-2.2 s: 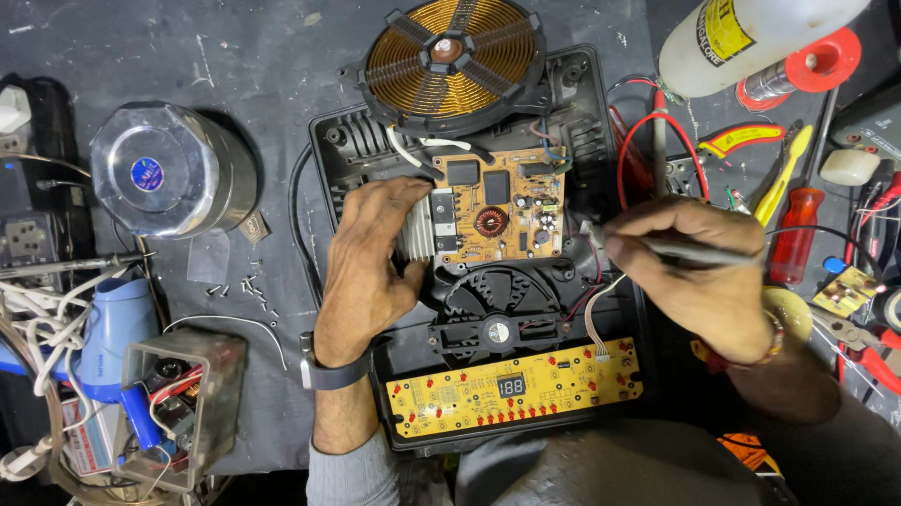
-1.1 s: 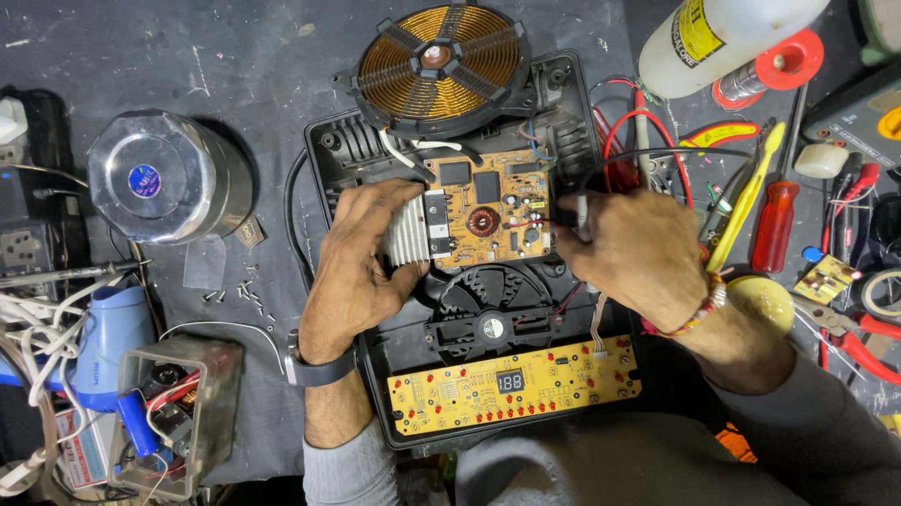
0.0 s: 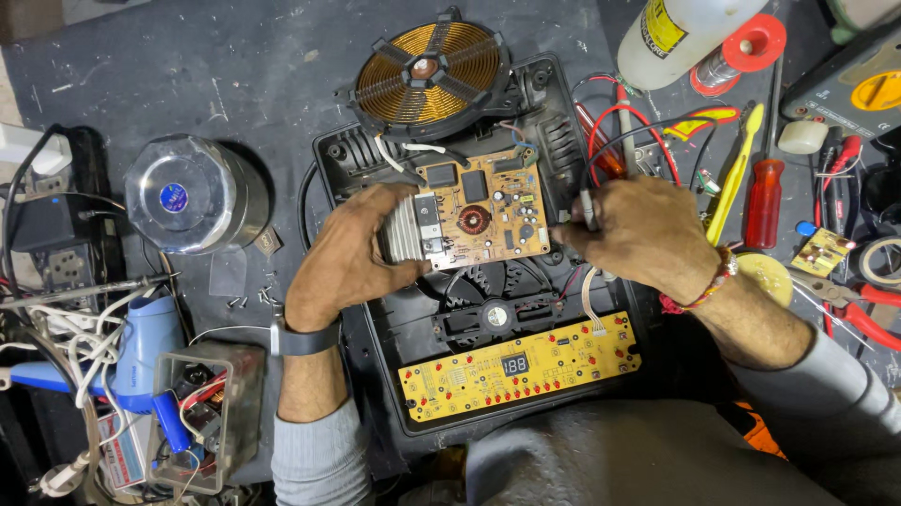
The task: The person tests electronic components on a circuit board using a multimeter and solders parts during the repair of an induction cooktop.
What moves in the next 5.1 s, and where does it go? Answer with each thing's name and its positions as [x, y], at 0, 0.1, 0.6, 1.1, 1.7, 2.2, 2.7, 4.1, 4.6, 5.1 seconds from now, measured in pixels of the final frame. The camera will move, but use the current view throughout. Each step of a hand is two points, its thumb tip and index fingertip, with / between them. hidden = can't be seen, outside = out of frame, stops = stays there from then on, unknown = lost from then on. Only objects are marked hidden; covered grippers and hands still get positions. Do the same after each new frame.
brown and green circuit board with heatsink: [467, 214] [471, 213] [467, 185] [465, 180] [467, 183] [469, 183] [469, 185] [467, 184] [451, 185] [436, 186]
gray multimeter probe with black lead: [587, 208] [581, 212] [670, 193] [608, 180] [604, 190] [607, 197] [605, 198] [601, 200] hidden hidden
left hand: [420, 269]/[416, 189] [422, 271]/[417, 191] [415, 240]/[413, 161] [405, 236]/[409, 156] [410, 236]/[416, 160] stops
right hand: [564, 236]/[589, 231] [563, 245]/[590, 233] [635, 206]/[642, 192] [563, 181]/[563, 168] [560, 185]/[560, 173] [565, 185]/[564, 176] [562, 188]/[562, 176] [550, 192]/[551, 178] unknown

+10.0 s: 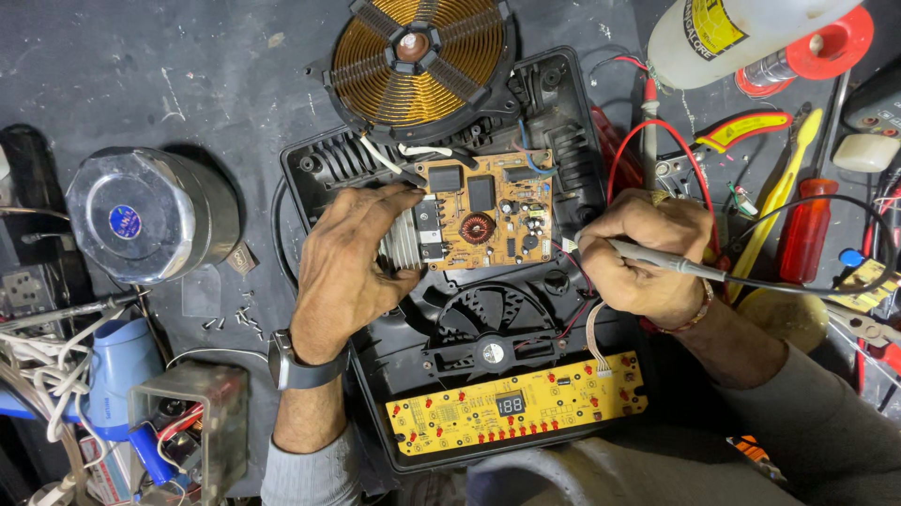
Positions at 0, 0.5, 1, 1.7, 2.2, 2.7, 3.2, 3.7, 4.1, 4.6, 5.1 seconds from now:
brown and green circuit board with heatsink: [474, 212] [475, 213] [476, 212] [467, 217] [459, 229] [450, 212] [436, 225] [442, 222] [446, 215] [451, 215] [446, 225]
gray multimeter probe with black lead: [646, 256] [625, 260] [641, 256] [644, 257] [646, 240] [676, 202] [692, 188] [680, 212] [646, 170] [645, 181] [647, 192]
left hand: [407, 270]/[412, 192] [409, 270]/[414, 193] [408, 269]/[411, 194] [410, 265]/[410, 197] [409, 279]/[403, 199] [396, 252]/[396, 188] [403, 246]/[374, 210] [414, 250]/[396, 205] [419, 253]/[397, 202] [427, 245]/[396, 201] [436, 255]/[400, 187]
right hand: [591, 230]/[597, 235] [573, 239]/[580, 232] [584, 237]/[589, 231] [590, 233]/[591, 229] [588, 222]/[594, 222] [627, 177]/[625, 182] [653, 170]/[645, 176] [643, 180]/[641, 145] [566, 161]/[584, 138] [570, 177]/[591, 155] [582, 184]/[604, 151]

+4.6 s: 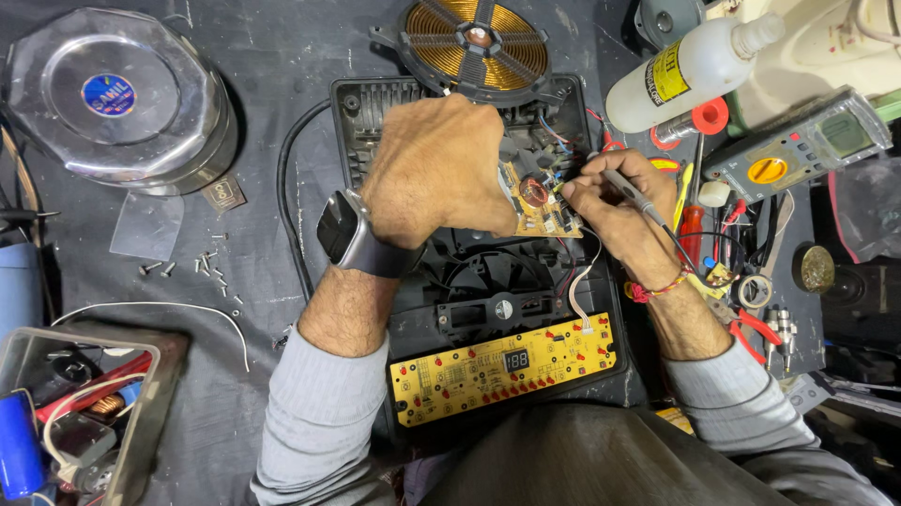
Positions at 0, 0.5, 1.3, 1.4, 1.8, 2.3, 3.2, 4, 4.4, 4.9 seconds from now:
brown and green circuit board with heatsink: [528, 186] [543, 183] [574, 171] [577, 169] [581, 168] [579, 160] [581, 159] [579, 165] [567, 151] [570, 116]
gray multimeter probe with black lead: [629, 193] [631, 200] [630, 190] [625, 188] [623, 186] [624, 182] [630, 179] [625, 199] [671, 194] [667, 154]
left hand: [495, 215]/[466, 174] [525, 212]/[500, 149] [538, 197]/[538, 78] [537, 197]/[540, 82] [538, 200]/[542, 82] [542, 194]/[532, 71] [546, 189]/[534, 51] [543, 190]/[532, 30] [550, 155]/[508, 44] [552, 73]/[495, 73]
right hand: [570, 191]/[586, 175] [580, 196]/[599, 172] [588, 186]/[602, 165] [590, 185]/[605, 161] [590, 179]/[607, 157] [594, 171]/[611, 150] [596, 163]/[614, 145] [598, 179]/[608, 161] [652, 183]/[652, 150] [648, 128]/[629, 113]

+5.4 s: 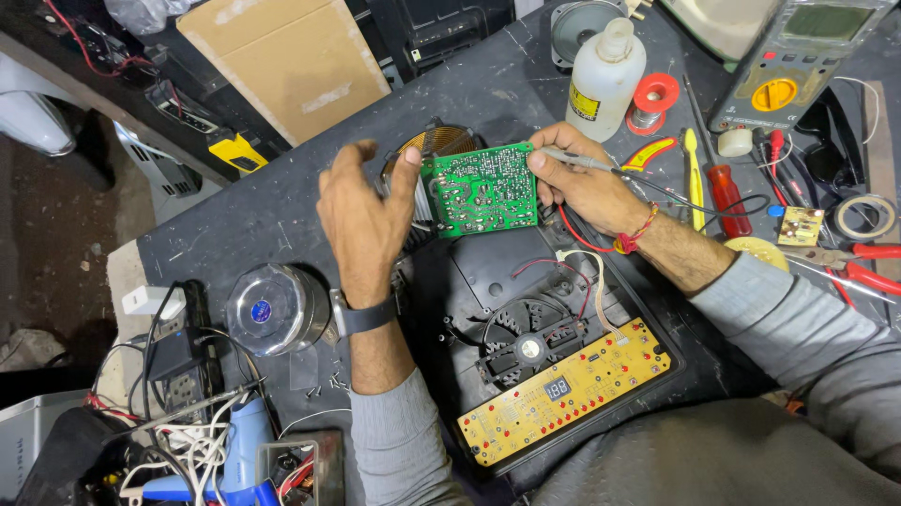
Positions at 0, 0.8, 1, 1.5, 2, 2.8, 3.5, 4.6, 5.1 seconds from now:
brown and green circuit board with heatsink: [473, 193] [476, 191] [474, 191] [473, 193] [470, 192] [455, 196] stops
gray multimeter probe with black lead: [573, 159] [568, 150] [567, 152] [564, 153] [585, 156] [579, 248] [586, 239] [601, 228] [610, 233]
left hand: [416, 151]/[373, 145] [434, 148]/[428, 158] [433, 148]/[427, 155] [431, 154]/[429, 160] [425, 154]/[421, 155] [420, 155]/[413, 161] stops
right hand: [533, 159]/[530, 155] [533, 150]/[527, 151] [530, 155]/[527, 155] [529, 160]/[524, 153] [550, 158]/[549, 145] [543, 244]/[549, 232] [550, 238]/[557, 227] [565, 219]/[575, 213] [574, 225]/[577, 223]

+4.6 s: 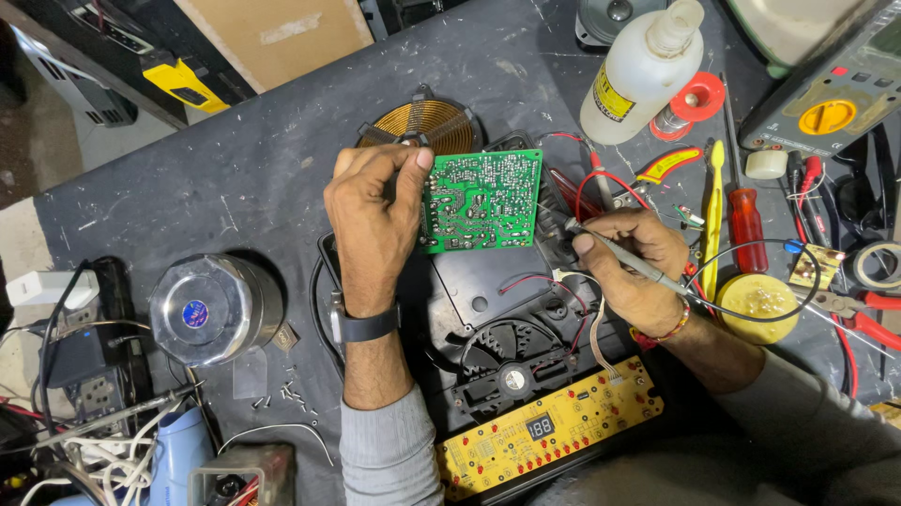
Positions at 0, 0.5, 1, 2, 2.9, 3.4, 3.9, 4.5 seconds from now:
gray multimeter probe with black lead: [622, 256] [630, 260] [617, 263] [520, 253] [535, 269] [540, 258] [541, 265] [539, 273]
left hand: [428, 151]/[417, 156] [428, 156]/[418, 157] [406, 163]/[399, 156] stops
right hand: [583, 240]/[595, 234] [591, 244]/[594, 243] [580, 253]/[586, 240] [499, 252]/[494, 226] [506, 259]/[515, 244] [510, 251]/[523, 234] [510, 252]/[519, 236] [508, 261]/[515, 247]

